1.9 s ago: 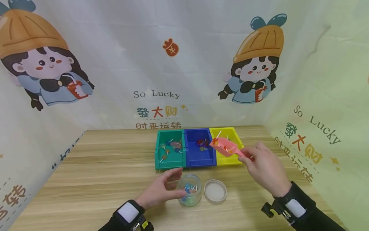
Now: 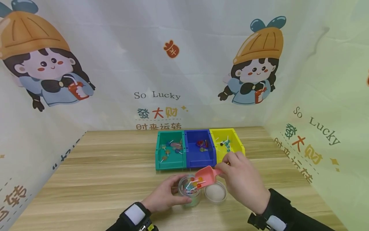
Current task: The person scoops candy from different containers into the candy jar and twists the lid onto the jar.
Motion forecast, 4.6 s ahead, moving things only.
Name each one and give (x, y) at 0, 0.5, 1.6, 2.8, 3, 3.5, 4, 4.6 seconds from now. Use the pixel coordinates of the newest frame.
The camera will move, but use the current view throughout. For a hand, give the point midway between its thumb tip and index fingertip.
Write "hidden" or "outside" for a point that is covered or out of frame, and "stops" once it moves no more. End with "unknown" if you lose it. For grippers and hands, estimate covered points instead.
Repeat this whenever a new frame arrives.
pink plastic scoop: (206, 176) (204, 176) (199, 172) (191, 148) (189, 149) (179, 151) (174, 156) hidden
left hand: (186, 181) (186, 182) (180, 172) (151, 143) (152, 144) (155, 145) stops
right hand: (212, 169) (210, 169) (206, 168) (195, 148) (192, 148) (182, 149) (175, 150) (171, 152)

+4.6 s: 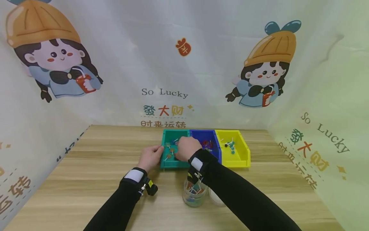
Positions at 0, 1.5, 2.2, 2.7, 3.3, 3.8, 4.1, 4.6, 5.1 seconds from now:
pink plastic scoop: hidden hidden hidden (173, 139) (174, 138) (178, 136) (180, 136) (181, 138) (183, 139)
scoopful of pink and purple lollipops: hidden hidden hidden hidden (175, 140) (178, 137) (180, 137) (181, 138) (183, 139)
right hand: (175, 150) (171, 145) (171, 144) (173, 145) (175, 146) (179, 145) (182, 144) (185, 145) (190, 143)

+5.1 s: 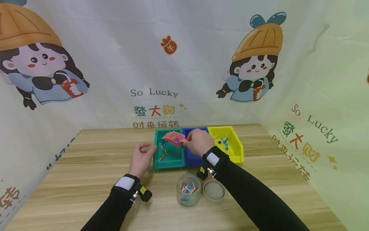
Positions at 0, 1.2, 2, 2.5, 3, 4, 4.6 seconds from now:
pink plastic scoop: (175, 139) (192, 142) (204, 160) (205, 174) (203, 178) (203, 178) (202, 170)
scoopful of pink and purple lollipops: (175, 139) (190, 142) (201, 160) (201, 176) (199, 183) hidden hidden
left hand: (150, 143) (178, 168) (184, 180) (184, 181) (184, 181) (185, 181) (181, 169)
right hand: (182, 142) (199, 145) (212, 162) (212, 171) (208, 170) (208, 172) (208, 167)

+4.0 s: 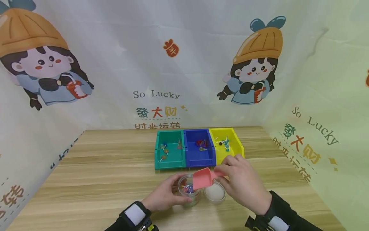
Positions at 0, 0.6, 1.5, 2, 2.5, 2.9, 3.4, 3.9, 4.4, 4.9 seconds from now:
pink plastic scoop: (204, 178) (203, 171) (206, 151) (207, 149) (203, 154) (200, 154) (196, 145) (194, 145) (194, 144) (196, 141)
scoopful of red, yellow and purple lollipops: (201, 145) (201, 145) (201, 145) (201, 145) (201, 145) (201, 145) hidden hidden hidden (195, 139)
left hand: (186, 181) (182, 169) (153, 142) (153, 143) (155, 145) stops
right hand: (209, 172) (209, 168) (210, 151) (210, 148) (202, 149) (197, 152) (194, 147) stops

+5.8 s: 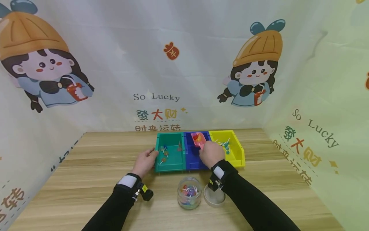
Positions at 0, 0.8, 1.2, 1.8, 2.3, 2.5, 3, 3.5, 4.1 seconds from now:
pink plastic scoop: (199, 140) (202, 140) (203, 141) (206, 145) (207, 149) (208, 152) (208, 164) (206, 176) (205, 178)
scoopful of red, yellow and purple lollipops: (198, 138) (200, 137) (201, 139) (203, 143) (203, 147) (204, 149) (201, 162) (199, 178) (198, 184)
left hand: (154, 147) (152, 143) (156, 145) (165, 154) (174, 167) (178, 173) (185, 183) stops
right hand: (197, 149) (202, 149) (205, 149) (210, 150) (213, 153) (215, 156) (216, 165) (214, 173) (210, 171)

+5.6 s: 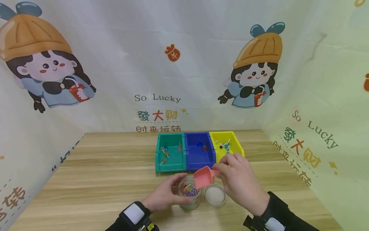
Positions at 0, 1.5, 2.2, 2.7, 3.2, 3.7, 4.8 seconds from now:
pink plastic scoop: (204, 177) (230, 138) (233, 154) (228, 156) (223, 150) (221, 148) (225, 144)
left hand: (185, 181) (152, 145) (155, 147) stops
right hand: (208, 169) (233, 139) (230, 149) (225, 155) (222, 151) (220, 151) (223, 153)

